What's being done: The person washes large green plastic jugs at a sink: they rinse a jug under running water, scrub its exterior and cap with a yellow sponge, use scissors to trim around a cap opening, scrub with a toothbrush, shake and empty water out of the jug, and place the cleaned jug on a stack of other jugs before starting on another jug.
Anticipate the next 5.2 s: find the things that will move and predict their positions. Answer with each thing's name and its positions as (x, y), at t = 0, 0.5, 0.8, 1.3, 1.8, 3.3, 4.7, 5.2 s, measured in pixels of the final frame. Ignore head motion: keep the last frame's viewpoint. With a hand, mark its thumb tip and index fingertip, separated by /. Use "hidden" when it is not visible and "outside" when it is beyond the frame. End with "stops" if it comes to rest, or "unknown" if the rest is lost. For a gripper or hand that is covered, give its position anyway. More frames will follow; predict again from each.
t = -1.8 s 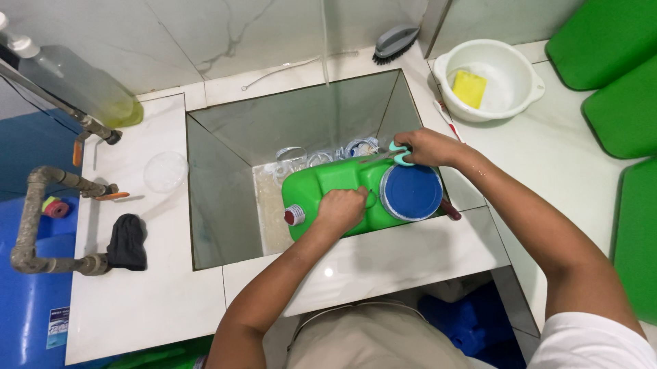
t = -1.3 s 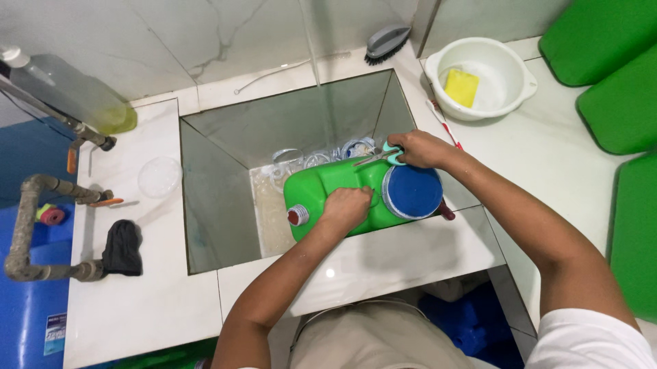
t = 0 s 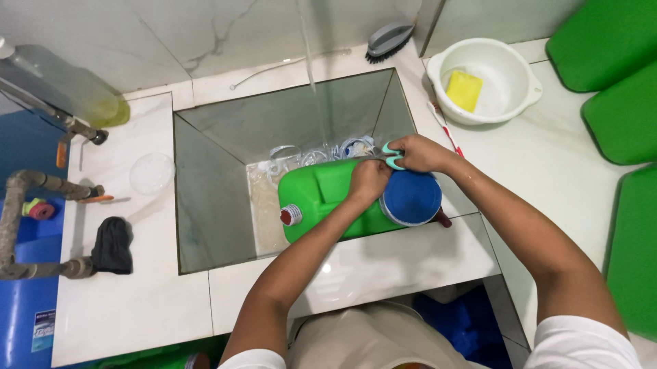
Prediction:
green plastic jug: (347, 200) (347, 200) (347, 200) (287, 175) (276, 175) (290, 165) (298, 170) (295, 165)
large blue jug cap: (412, 196) (412, 196) (412, 196) (239, 121) (204, 140) (221, 128) (244, 114) (233, 121)
teal-handled scissors: (386, 156) (361, 141) (368, 53) (346, 126) (322, 177) (345, 169) (314, 174) (345, 132)
large clear plastic cap seal: (383, 197) (374, 182) (328, 107) hidden hidden hidden hidden hidden
small white plastic spout seal: (294, 214) (294, 214) (294, 214) (259, 229) (300, 165) (325, 156) (338, 182) (334, 171)
left hand: (389, 166)/(386, 170) (367, 142)/(366, 146) (358, 173)/(344, 161) (261, 172)/(263, 174) (257, 131)/(259, 131) (281, 121)/(286, 125) (303, 129)/(306, 129) (294, 128)/(295, 127)
right hand: (396, 165)/(394, 158) (363, 147)/(366, 138) (368, 60)/(369, 49) (350, 130)/(347, 133) (334, 166)/(337, 199) (356, 150)/(352, 181) (333, 170)/(331, 162) (355, 136)/(353, 126)

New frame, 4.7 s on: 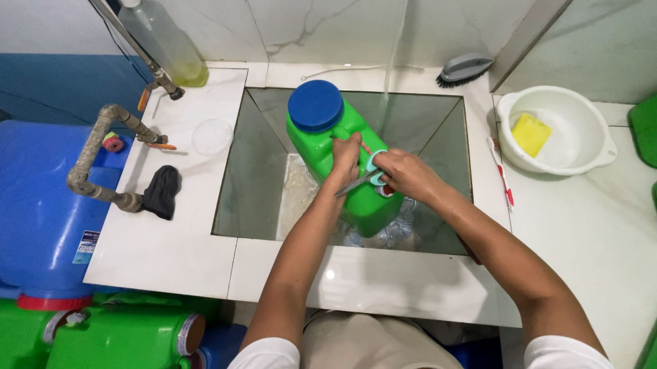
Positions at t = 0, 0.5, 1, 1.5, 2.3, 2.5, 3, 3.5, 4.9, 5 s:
green plastic jug: (347, 169) (346, 163) (348, 163) (339, 166) (344, 166) (342, 166) (351, 184) (380, 172) (340, 171) (339, 171)
large blue jug cap: (315, 105) (304, 108) (310, 106) (289, 127) (300, 115) (293, 111) (364, 136) (429, 137) (330, 110) (326, 109)
teal-handled scissors: (368, 175) (406, 143) (398, 153) (411, 156) (452, 110) (449, 158) (525, 229) stops
yellow sponge: (531, 134) (531, 134) (531, 134) (531, 134) (531, 134) (531, 134) (535, 135) (455, 113) (356, 132) (350, 141)
small white plastic spout seal: (384, 190) (380, 179) (386, 176) (393, 148) (436, 103) hidden hidden hidden hidden hidden
left hand: (361, 132)/(365, 133) (354, 129)/(354, 128) (359, 125)/(360, 126) (342, 117)/(339, 117) (351, 122)/(351, 123) (335, 125)/(339, 125) (324, 181)/(328, 175) (397, 166)/(381, 157) (325, 150)/(309, 157) (321, 149)/(307, 158)
right hand: (382, 178)/(382, 169) (411, 151)/(412, 141) (399, 166)/(401, 161) (407, 168)/(411, 162) (437, 115)/(440, 109) (444, 168)/(452, 175) (535, 146)/(538, 145) (443, 135)/(455, 105) (346, 147)/(356, 127) (331, 178)/(329, 162)

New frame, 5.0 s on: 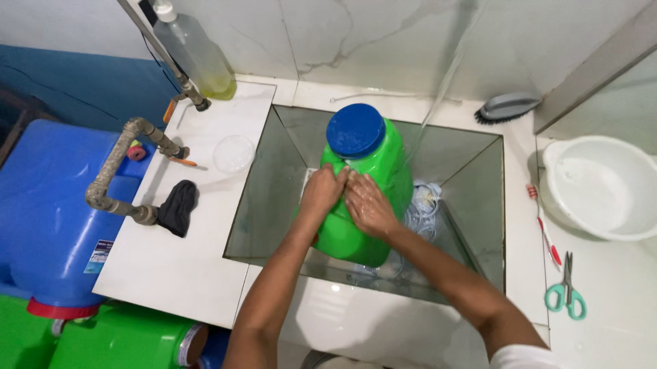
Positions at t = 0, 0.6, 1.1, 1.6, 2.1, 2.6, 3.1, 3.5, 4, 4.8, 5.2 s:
green plastic jug: (362, 195) (345, 196) (342, 197) (347, 201) (339, 199) (335, 198) (337, 201) (333, 204) (341, 202) (345, 214) (352, 206)
large blue jug cap: (355, 130) (313, 136) (314, 139) (323, 140) (306, 142) (296, 142) (299, 143) (293, 148) (310, 145) (325, 191) (326, 223)
yellow sponge: (378, 168) (337, 216) (373, 162) (355, 138) (389, 187) (378, 220) (387, 230) (398, 199) (359, 184) (400, 190) (389, 176)
left hand: (346, 169)/(330, 176) (312, 170)/(299, 179) (310, 173)/(299, 180) (318, 178)/(304, 185) (305, 176)/(294, 185) (298, 170)/(285, 182) (296, 176)/(282, 186) (291, 180)/(279, 190) (296, 178)/(286, 191) (297, 192)/(292, 195) (319, 170)/(317, 153)
right hand: (353, 201)/(352, 184) (343, 216)/(336, 204) (368, 173)/(368, 166) (359, 142)/(359, 141) (384, 180)/(383, 185) (370, 222)/(372, 217) (375, 227)/(381, 220) (384, 190)/(394, 182) (345, 197)/(365, 180) (401, 191)/(398, 186) (394, 196)/(390, 201)

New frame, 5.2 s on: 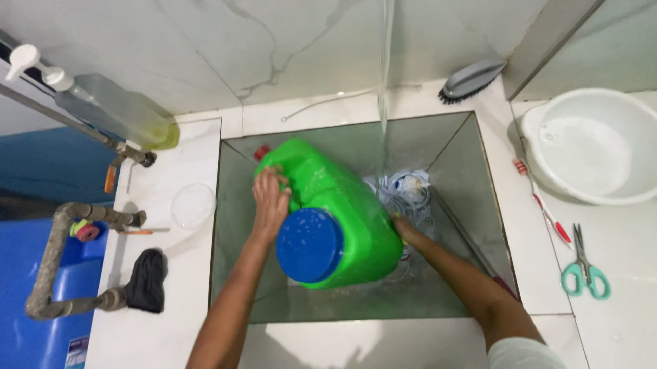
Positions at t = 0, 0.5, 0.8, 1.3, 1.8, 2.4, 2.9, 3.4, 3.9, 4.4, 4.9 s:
green plastic jug: (334, 217) (325, 218) (332, 217) (323, 232) (317, 242) (312, 230) (318, 224) (339, 207) (365, 201) (370, 205) (377, 208)
large blue jug cap: (309, 245) (282, 266) (292, 272) (250, 269) (236, 284) (253, 274) (261, 268) (297, 237) (305, 206) (399, 192) (398, 127)
yellow sponge: (362, 178) (337, 163) (341, 135) (350, 160) (367, 183) (368, 211) (372, 241) (341, 178) (447, 162) (574, 144) (574, 144)
left hand: (287, 191)/(281, 174) (291, 205)/(281, 188) (304, 205)/(292, 185) (303, 223)/(293, 208) (275, 229)/(265, 228) (268, 193)/(264, 202) (280, 184)/(270, 189) (334, 153)/(327, 157) (384, 159)/(374, 135) (365, 145)/(349, 123) (370, 153)/(373, 168)
right hand: (376, 193)/(374, 199) (330, 171)/(336, 157) (325, 138)/(326, 136) (354, 158)/(348, 159) (353, 176)/(353, 179) (360, 202)/(368, 197) (360, 231)/(362, 235) (347, 188)/(337, 176) (537, 110)/(537, 94) (367, 104)/(361, 115) (374, 92)/(368, 106)

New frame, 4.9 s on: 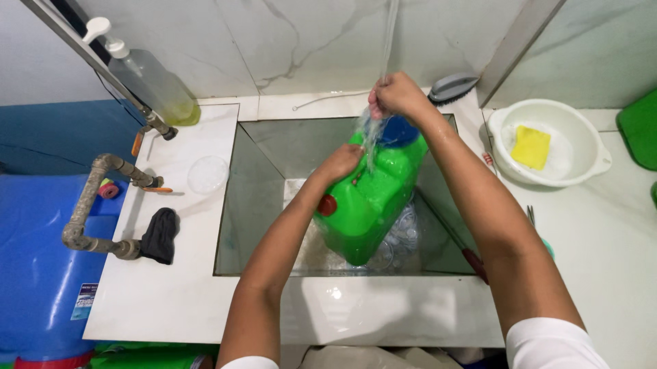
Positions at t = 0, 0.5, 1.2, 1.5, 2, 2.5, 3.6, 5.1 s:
green plastic jug: (370, 193) (382, 194) (408, 203) (405, 203) (405, 202) (404, 203) (375, 193) (372, 181)
large blue jug cap: (392, 124) (403, 127) (449, 153) (447, 152) (445, 152) (447, 152) (417, 132) (405, 126)
red and white toothbrush: (491, 163) (491, 163) (503, 183) (473, 217) (446, 221) (435, 264) (506, 216) (509, 233)
left hand: (367, 144)/(368, 159) (383, 154)/(392, 176) (416, 173)/(430, 191) (420, 181)/(429, 197) (423, 177)/(423, 199) (419, 181)/(431, 197) (383, 160)/(373, 147) (383, 141)/(372, 119)
right hand: (375, 92)/(369, 103) (464, 140)/(459, 138) (499, 194)/(510, 174) (474, 230)/(470, 217) (451, 247)/(446, 229) (444, 274)/(435, 252) (508, 220)/(508, 209) (376, 83)/(368, 93)

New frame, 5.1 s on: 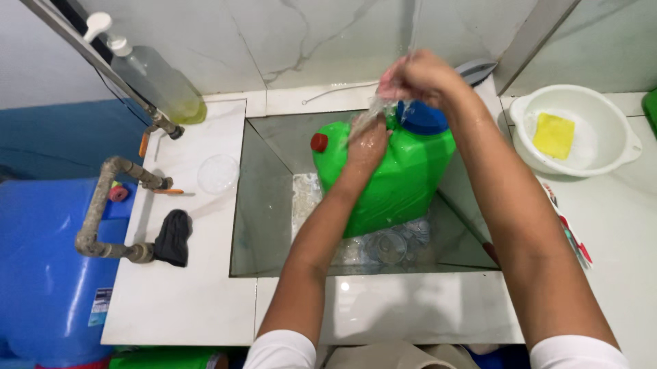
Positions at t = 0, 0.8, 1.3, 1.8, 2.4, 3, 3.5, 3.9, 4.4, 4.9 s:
green plastic jug: (385, 172) (389, 188) (389, 186) (372, 194) (381, 189) (365, 183) (353, 189) (304, 181) (275, 172) (335, 188)
large blue jug cap: (424, 115) (439, 164) (445, 158) (443, 102) (371, 111) (474, 149) (560, 231) stops
left hand: (396, 131)/(384, 108) (387, 169)/(384, 162) (393, 165)/(387, 162) (366, 178)/(362, 169) (378, 178)/(375, 159) (360, 165)/(356, 145) (338, 184)/(329, 175) (262, 208)/(257, 194) (199, 182)/(179, 196) (290, 189)/(285, 180)
right hand: (390, 70)/(382, 81) (403, 157)/(401, 160) (395, 148)/(405, 146) (481, 65)/(435, 69) (397, 78)/(388, 87) (500, 139)/(500, 127) (529, 184)/(539, 185) (379, 118)/(378, 117) (370, 114)/(367, 119) (380, 88)/(373, 100)

